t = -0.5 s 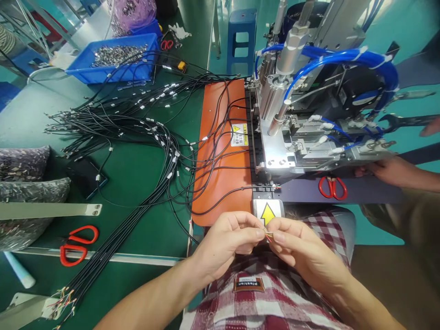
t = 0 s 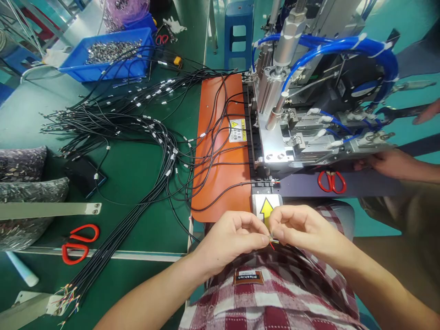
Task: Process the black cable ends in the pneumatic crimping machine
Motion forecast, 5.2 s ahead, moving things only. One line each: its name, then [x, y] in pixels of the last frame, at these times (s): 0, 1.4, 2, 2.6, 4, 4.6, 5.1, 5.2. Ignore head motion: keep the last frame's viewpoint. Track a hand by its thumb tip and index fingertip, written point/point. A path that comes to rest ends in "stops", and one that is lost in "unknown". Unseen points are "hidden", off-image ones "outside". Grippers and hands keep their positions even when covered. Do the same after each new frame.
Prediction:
left hand: [274, 242]/[269, 242] [263, 217]/[258, 221] [265, 221]/[260, 224] [273, 226]/[266, 228] [271, 239]/[271, 241] [283, 244]/[267, 236] [261, 245]/[263, 240] [259, 245]/[262, 240]
right hand: [269, 231]/[277, 240] [264, 215]/[265, 225] [265, 218]/[265, 228] [274, 226]/[274, 237] [270, 224]/[281, 246] [272, 229]/[283, 251] [270, 243]/[276, 260] [269, 240]/[279, 259]

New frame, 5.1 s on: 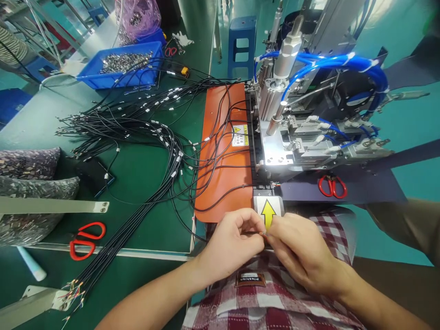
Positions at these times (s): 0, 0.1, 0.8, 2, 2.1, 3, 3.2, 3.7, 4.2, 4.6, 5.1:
black cable with stripped end: [192, 231] [193, 231] [193, 232] [192, 232] [192, 233] [193, 228] [194, 229] [163, 254] [189, 223] [201, 208] [203, 204]
left hand: [263, 242]/[264, 237] [260, 242]/[263, 238] [268, 231]/[269, 238] [271, 227]/[265, 234] [270, 225]/[264, 233] [276, 229]/[269, 229] [270, 229]/[264, 239] [236, 256]/[245, 267] unknown
right hand: [271, 240]/[277, 256] [270, 237]/[279, 256] [270, 225]/[278, 245] [267, 225]/[278, 246] [266, 228]/[277, 248] [273, 219]/[282, 239] [268, 230]/[273, 246] [264, 256]/[269, 272] [293, 202]/[289, 209] [280, 176]/[276, 186] [277, 176]/[277, 187]

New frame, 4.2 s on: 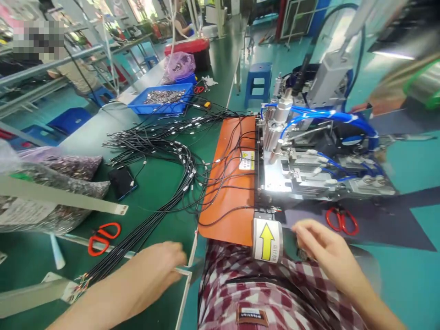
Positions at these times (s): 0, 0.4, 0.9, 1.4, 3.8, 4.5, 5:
black cable with stripped end: [194, 233] [206, 222] [209, 218] [210, 216] hidden hidden hidden
right hand: [291, 229]/[289, 236] [281, 202]/[278, 211] [279, 202]/[279, 212] [278, 200]/[280, 211] [271, 257]/[264, 235] [289, 237]/[280, 234] [278, 227]/[279, 239]

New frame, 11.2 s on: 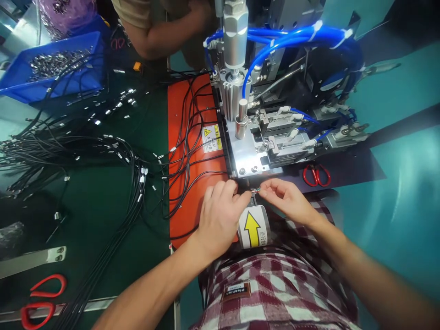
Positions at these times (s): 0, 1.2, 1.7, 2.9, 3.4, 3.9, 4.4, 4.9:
black cable with stripped end: [181, 237] [183, 234] [173, 232] [184, 196] stops
black cable with stripped end: hidden hidden hidden [86, 285] [101, 266] [115, 247] [159, 239] [188, 256]
left hand: [241, 200]/[249, 194] [246, 204]/[252, 192] [215, 231]/[215, 205] [114, 286]/[124, 272] unknown

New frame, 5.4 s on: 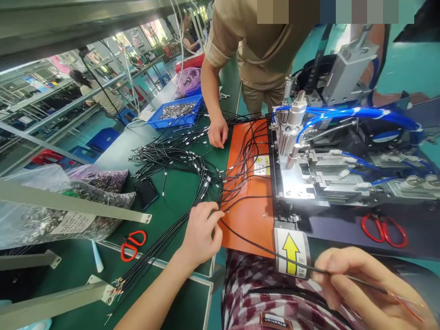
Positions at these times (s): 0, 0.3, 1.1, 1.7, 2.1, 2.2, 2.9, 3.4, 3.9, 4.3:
black cable with stripped end: [237, 236] [219, 239] [227, 247] [226, 243] [226, 241] [226, 241] [228, 237] [227, 235] [228, 230] [226, 234]
left hand: [222, 223]/[231, 217] [260, 264]/[265, 266] [303, 245]/[310, 238] [297, 240]/[305, 235] [297, 240]/[301, 238] [296, 240]/[301, 238] [300, 236]/[298, 237] [295, 233]/[294, 236] [294, 223]/[288, 231] [292, 224]/[284, 230]
right hand: [314, 266]/[315, 272] [284, 253]/[286, 254] [315, 241]/[311, 250] [301, 241]/[300, 253] [309, 237]/[305, 247] [306, 237]/[302, 247] [307, 238]/[298, 245] [293, 239]/[292, 247] [294, 234]/[296, 245] [296, 232]/[295, 240]

